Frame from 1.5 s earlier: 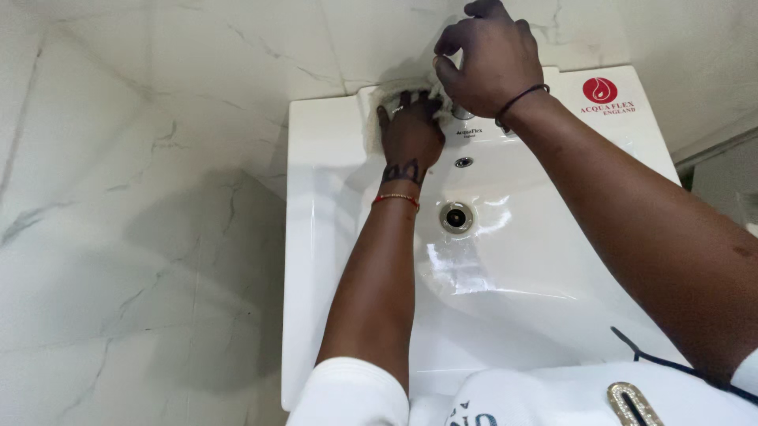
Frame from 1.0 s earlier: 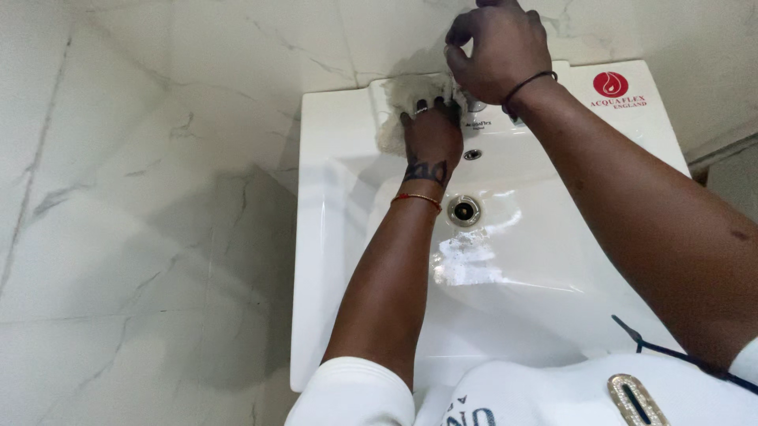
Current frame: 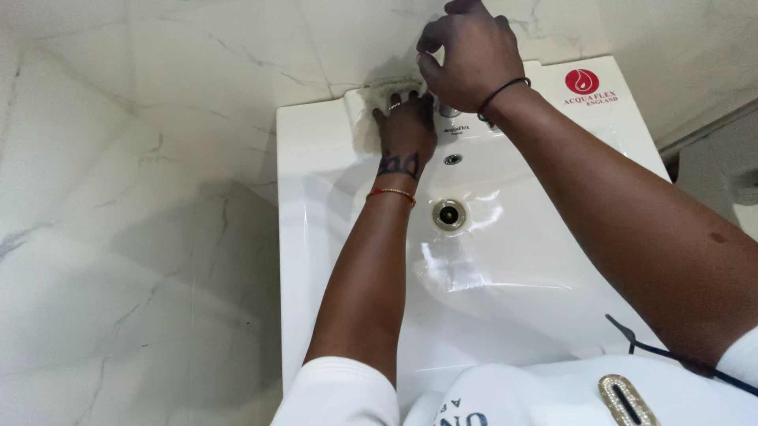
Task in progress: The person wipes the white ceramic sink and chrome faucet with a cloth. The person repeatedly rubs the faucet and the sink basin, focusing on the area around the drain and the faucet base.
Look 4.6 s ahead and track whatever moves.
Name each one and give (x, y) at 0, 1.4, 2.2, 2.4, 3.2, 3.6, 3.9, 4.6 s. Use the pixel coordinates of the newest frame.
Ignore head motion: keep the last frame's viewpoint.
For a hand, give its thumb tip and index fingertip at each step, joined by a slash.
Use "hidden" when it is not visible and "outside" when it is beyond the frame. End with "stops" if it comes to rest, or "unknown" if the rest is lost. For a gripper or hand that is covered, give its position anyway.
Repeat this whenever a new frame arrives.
off-white cleaning cloth: (386, 104) (373, 97) (387, 114) (386, 110) (382, 105) (361, 92) (389, 102) (357, 97)
left hand: (423, 117)/(431, 100) (380, 117)/(390, 93) (430, 139)/(434, 111) (425, 124)/(434, 102) (397, 133)/(407, 105) (373, 101)/(375, 83) (421, 109)/(426, 91) (369, 124)/(371, 93)

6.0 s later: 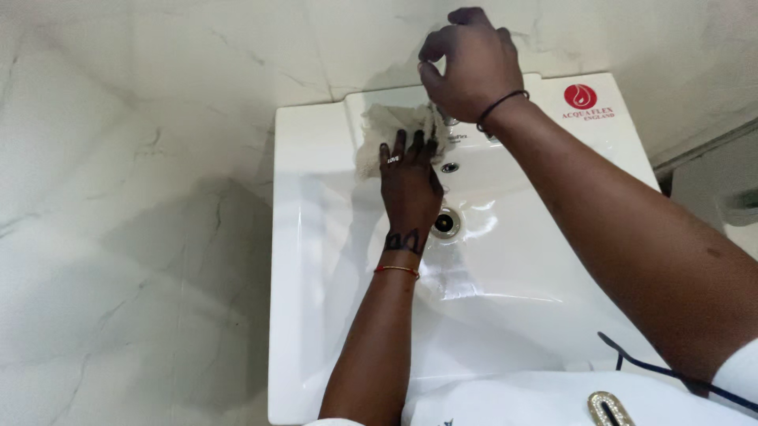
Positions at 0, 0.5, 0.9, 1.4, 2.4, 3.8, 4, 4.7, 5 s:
off-white cleaning cloth: (397, 133) (369, 118) (392, 133) (404, 137) (382, 115) (384, 125) (381, 123) (377, 128) (378, 133)
left hand: (424, 169)/(431, 141) (384, 145)/(388, 120) (419, 166)/(427, 136) (435, 175)/(439, 144) (422, 121)/(419, 102) (415, 151)/(415, 128) (408, 149)/(408, 129) (406, 154)/(400, 128) (406, 158)/(402, 140)

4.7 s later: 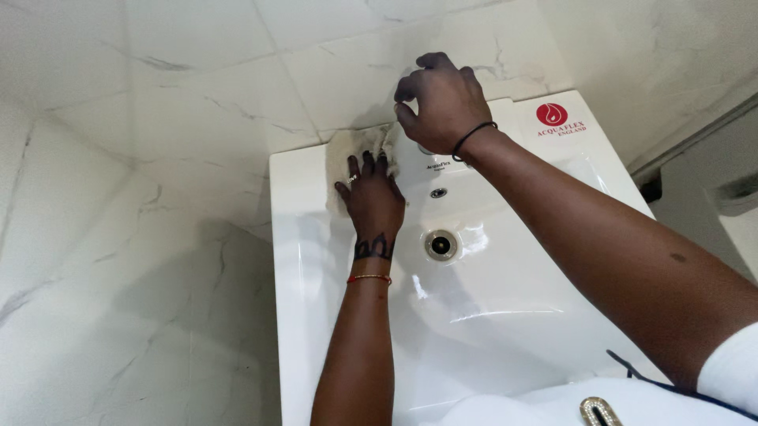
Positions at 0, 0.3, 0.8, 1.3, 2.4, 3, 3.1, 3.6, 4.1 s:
left hand: (389, 180)/(381, 157) (389, 185)/(384, 168) (379, 165)/(375, 147) (389, 183)/(383, 166) (393, 178)/(389, 158) (407, 182)/(404, 159) (409, 184)/(405, 161) (402, 155)/(399, 138) (410, 173)/(406, 149)

